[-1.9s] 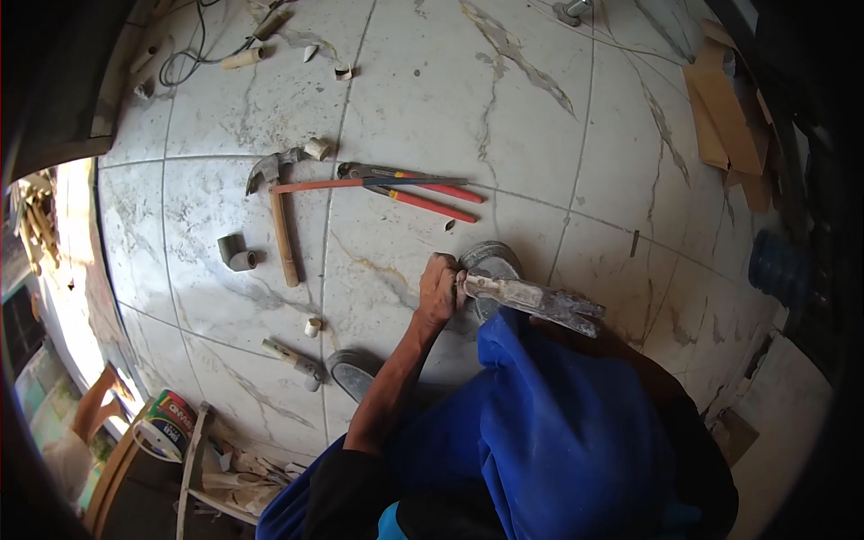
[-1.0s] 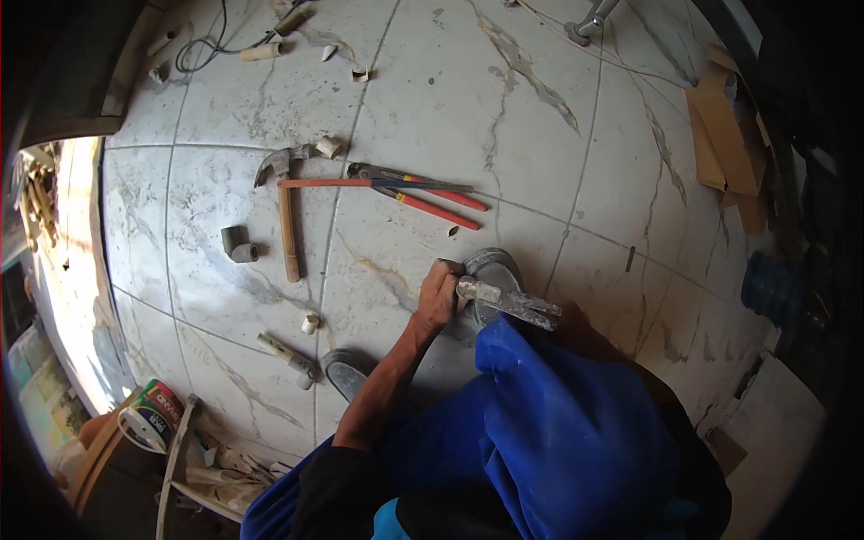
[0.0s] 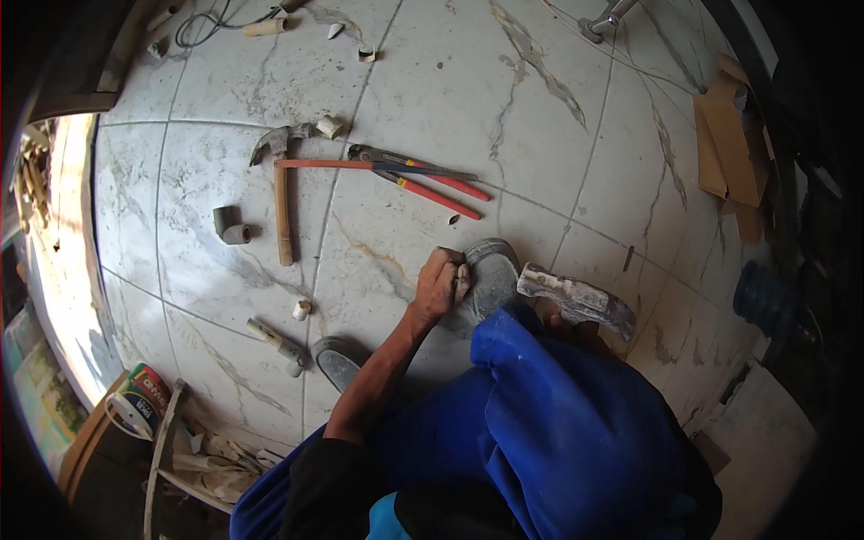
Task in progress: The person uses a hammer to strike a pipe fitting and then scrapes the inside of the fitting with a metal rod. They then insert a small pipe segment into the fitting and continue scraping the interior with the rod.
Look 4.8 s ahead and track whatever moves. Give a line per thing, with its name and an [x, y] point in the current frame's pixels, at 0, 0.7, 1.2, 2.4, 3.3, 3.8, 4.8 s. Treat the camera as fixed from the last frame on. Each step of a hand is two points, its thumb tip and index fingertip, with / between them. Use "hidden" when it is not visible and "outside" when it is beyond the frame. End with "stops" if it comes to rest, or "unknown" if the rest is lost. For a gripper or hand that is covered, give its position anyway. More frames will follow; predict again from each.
claw hammer with orange and black handle: [576, 300] [568, 295] [580, 300] [579, 307] [543, 302] [562, 290] [527, 292]
right hand: [498, 395]/[492, 372] [544, 359]/[542, 336] [489, 419]/[481, 392] [536, 380]/[527, 353] [535, 340]/[525, 310] [539, 333]/[529, 302] [542, 316]/[536, 286]

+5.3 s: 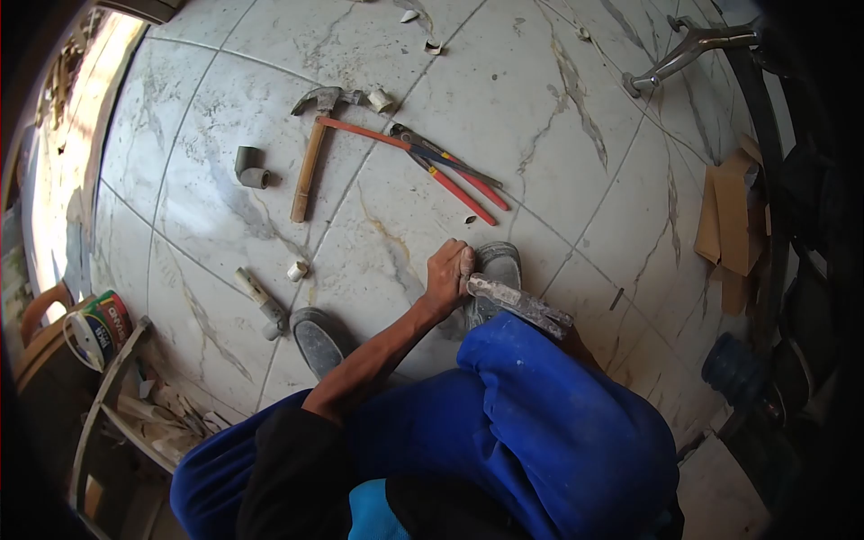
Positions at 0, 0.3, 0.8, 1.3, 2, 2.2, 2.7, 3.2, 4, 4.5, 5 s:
claw hammer with orange and black handle: [520, 305] [524, 302] [517, 305] [563, 303] [567, 280] [556, 279] [550, 270] [549, 262] [542, 262] [538, 261] [552, 275]
left hand: [469, 243]/[466, 260] [473, 248]/[467, 264] [470, 248]/[464, 265] [467, 248]/[465, 266] [485, 296]/[458, 257] [473, 300]/[451, 250] [459, 281]/[449, 250] [439, 274]/[456, 266] [433, 266]/[440, 256] [449, 277]/[455, 279] [445, 275]/[451, 275]
right hand: [536, 328]/[534, 299] [536, 326]/[536, 298] [535, 325]/[535, 297] [533, 321]/[534, 293] [554, 297]/[554, 277] [550, 299]/[546, 277] [551, 302]/[544, 279] [549, 288]/[543, 293] [540, 292]/[538, 275] [538, 293]/[535, 276] [557, 301]/[546, 289]

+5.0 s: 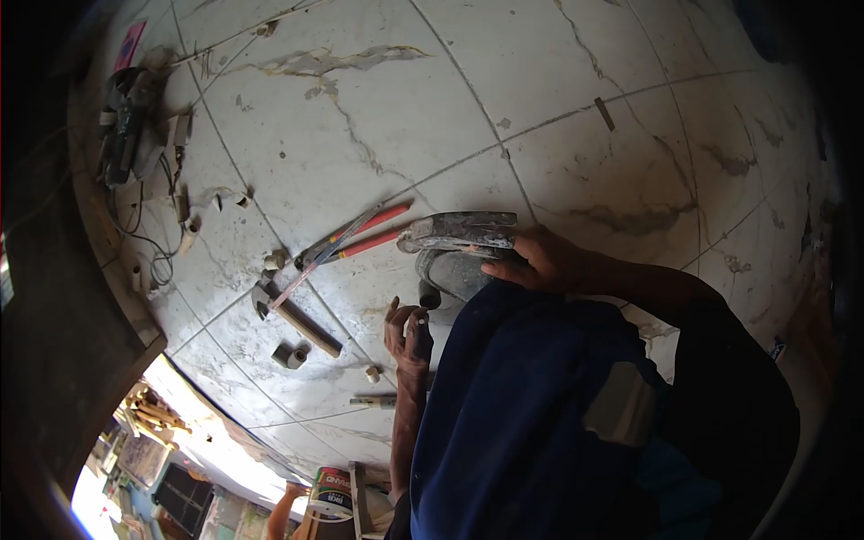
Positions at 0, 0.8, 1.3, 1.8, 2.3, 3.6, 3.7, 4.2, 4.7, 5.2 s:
claw hammer with orange and black handle: [466, 239] [476, 237] [469, 249] [467, 242] [474, 244] [475, 228] [474, 241] [469, 290] [472, 277] [452, 281]
metal nail: [421, 316] [413, 315] [414, 310] [420, 305] [400, 289] [409, 306] hidden hidden hidden hidden
left hand: [420, 308]/[422, 307] [417, 302]/[410, 296] [418, 306]/[414, 303] [424, 305]/[421, 300] [398, 279]/[406, 278] [412, 298]/[412, 295] [415, 294]/[415, 294] [427, 294]/[416, 287] stops
right hand: [485, 266]/[485, 244] [490, 270]/[483, 241] [482, 282]/[475, 249] [484, 277]/[479, 248] [488, 283]/[490, 254] [489, 266]/[485, 234] [487, 277]/[482, 244] [494, 305]/[481, 277] [495, 287]/[485, 272] [468, 308]/[455, 288]

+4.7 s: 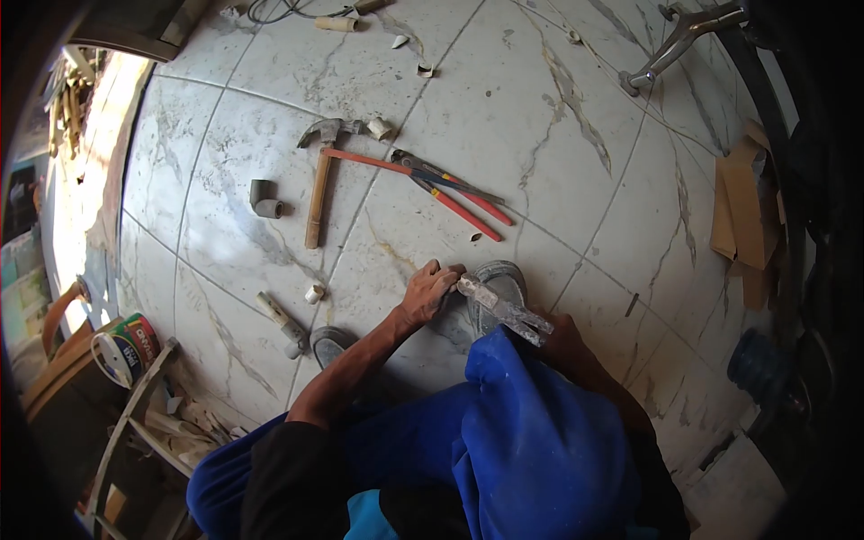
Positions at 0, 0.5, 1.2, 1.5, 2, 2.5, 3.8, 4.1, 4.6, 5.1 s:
claw hammer with orange and black handle: [508, 310] [531, 302] [537, 308] [537, 311] [502, 306] [498, 290] [455, 266] [451, 262] [475, 281] [530, 306]
left hand: [454, 282]/[458, 269] [458, 284]/[459, 273] [442, 295]/[459, 290] [448, 284]/[461, 277] [441, 282]/[456, 270] [445, 289]/[457, 271] [470, 283]/[448, 256] [465, 277]/[458, 255] [472, 283]/[467, 274] [462, 264]/[464, 276]
right hand: [518, 331]/[519, 316] [523, 328]/[525, 307] [534, 334]/[537, 320] [534, 337]/[535, 325] [507, 329]/[514, 310] [496, 316]/[503, 298] [464, 292]/[475, 279] [464, 286]/[472, 277] [475, 313]/[479, 284] [524, 351]/[520, 328]

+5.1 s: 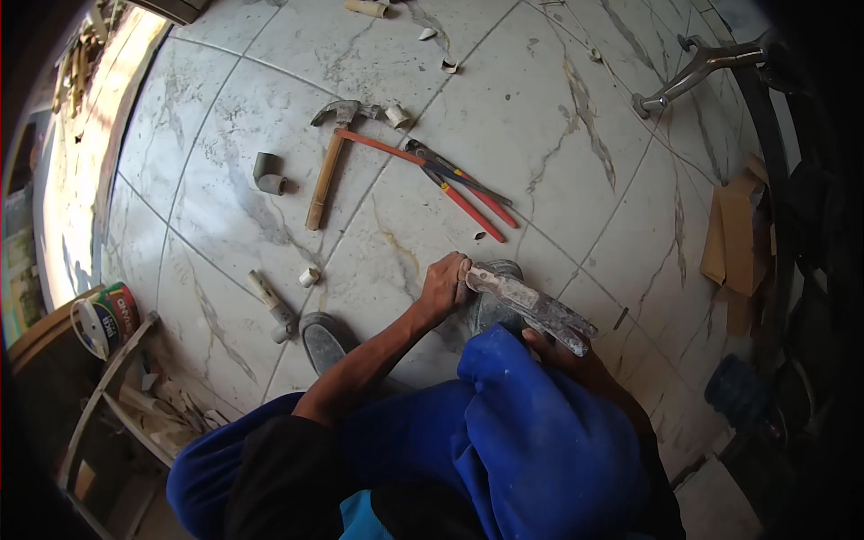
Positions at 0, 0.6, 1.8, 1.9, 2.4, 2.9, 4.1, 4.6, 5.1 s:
claw hammer with orange and black handle: [532, 308] [541, 323] [517, 302] [545, 304] [503, 309] [520, 307] [552, 298] [565, 303] [574, 276]
gray pipe fitting with cream pipe stub: [454, 282] [454, 282] [454, 282] [454, 282] [454, 282] [454, 282] [454, 282] [450, 279] [383, 254]
left hand: [467, 260]/[466, 272] [464, 255]/[464, 269] [461, 251]/[468, 271] [460, 251]/[467, 270] [462, 248]/[468, 268] [465, 253]/[469, 268] [446, 223]/[435, 244] [445, 291]/[466, 259] [369, 266]/[382, 232]
right hand: [522, 352]/[521, 328] [517, 354]/[515, 343] [513, 335]/[517, 315] [527, 327]/[530, 310] [514, 331]/[518, 314] [516, 329]/[516, 312] [555, 319]/[551, 304] [564, 270]/[558, 287] [545, 226]/[561, 233]

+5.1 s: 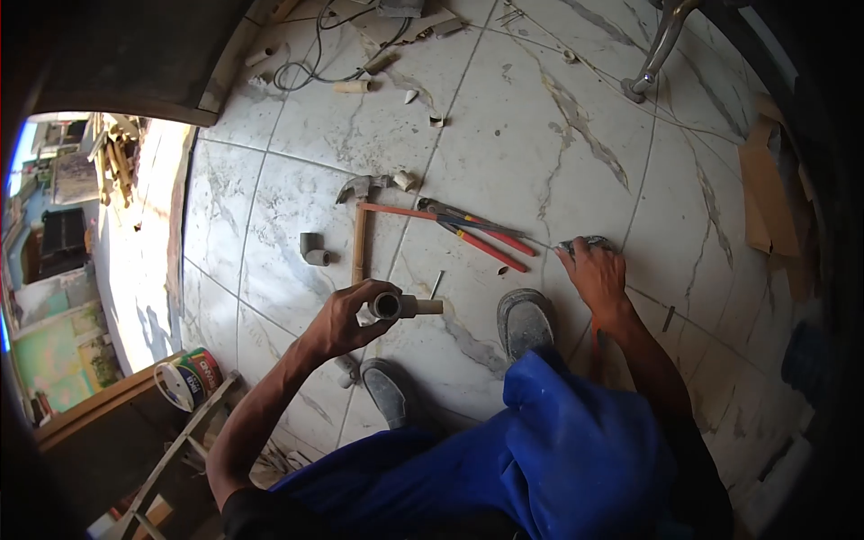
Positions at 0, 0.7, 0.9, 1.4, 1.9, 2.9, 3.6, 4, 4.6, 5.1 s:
gray pipe fitting with cream pipe stub: [401, 306] [391, 341] [415, 328] [417, 327] [418, 328] [419, 332] [415, 335] [416, 339] [413, 339] [396, 354]
orange and dark hacksaw blade: [440, 217] [446, 233] [535, 310] [536, 334] [535, 335] [524, 343] [530, 334] [446, 357] [533, 334] [522, 336]
left hand: [390, 318]/[394, 290] [425, 351]/[390, 336] [428, 347]/[408, 322] [429, 340]/[414, 319] [432, 340]/[418, 320] [428, 341]/[426, 331] [427, 344]/[425, 332] [429, 349]/[426, 341] [429, 344]/[426, 339] [427, 353]/[409, 354]
right hand: [556, 249]/[575, 251] [395, 245]/[399, 232] [471, 314]/[483, 302] [467, 338]/[463, 328] [462, 338]/[456, 329] [449, 344]/[450, 338] [442, 342]/[450, 339] [441, 351]/[457, 357] [438, 353]/[453, 361] [453, 353]/[450, 348]

